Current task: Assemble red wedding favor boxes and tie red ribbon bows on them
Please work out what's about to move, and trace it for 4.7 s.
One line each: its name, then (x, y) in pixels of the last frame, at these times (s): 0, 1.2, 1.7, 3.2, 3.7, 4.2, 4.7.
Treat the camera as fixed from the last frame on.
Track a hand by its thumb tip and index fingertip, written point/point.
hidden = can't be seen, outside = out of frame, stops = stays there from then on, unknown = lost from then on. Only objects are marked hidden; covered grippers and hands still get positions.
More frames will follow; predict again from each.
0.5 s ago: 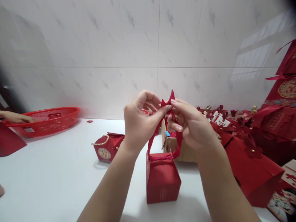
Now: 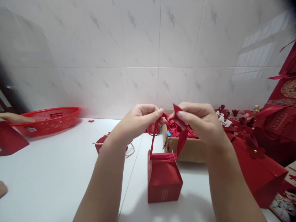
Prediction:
small red favor box with rounded flaps: (164, 180) (164, 180) (168, 197) (169, 189) (170, 200) (167, 196) (169, 197)
red satin ribbon: (167, 120) (162, 118) (164, 149) (165, 161) (166, 172) (164, 169) (167, 170)
left hand: (168, 111)/(167, 122) (161, 114)/(157, 110) (113, 143)/(115, 139) (160, 165)/(160, 161) (163, 176)/(158, 183) (157, 164)/(155, 171) (155, 165)/(154, 175)
right hand: (177, 113)/(174, 121) (175, 113)/(169, 115) (214, 146)/(206, 148) (173, 160)/(167, 152) (174, 171)/(179, 176) (179, 166)/(181, 171) (178, 167)/(191, 182)

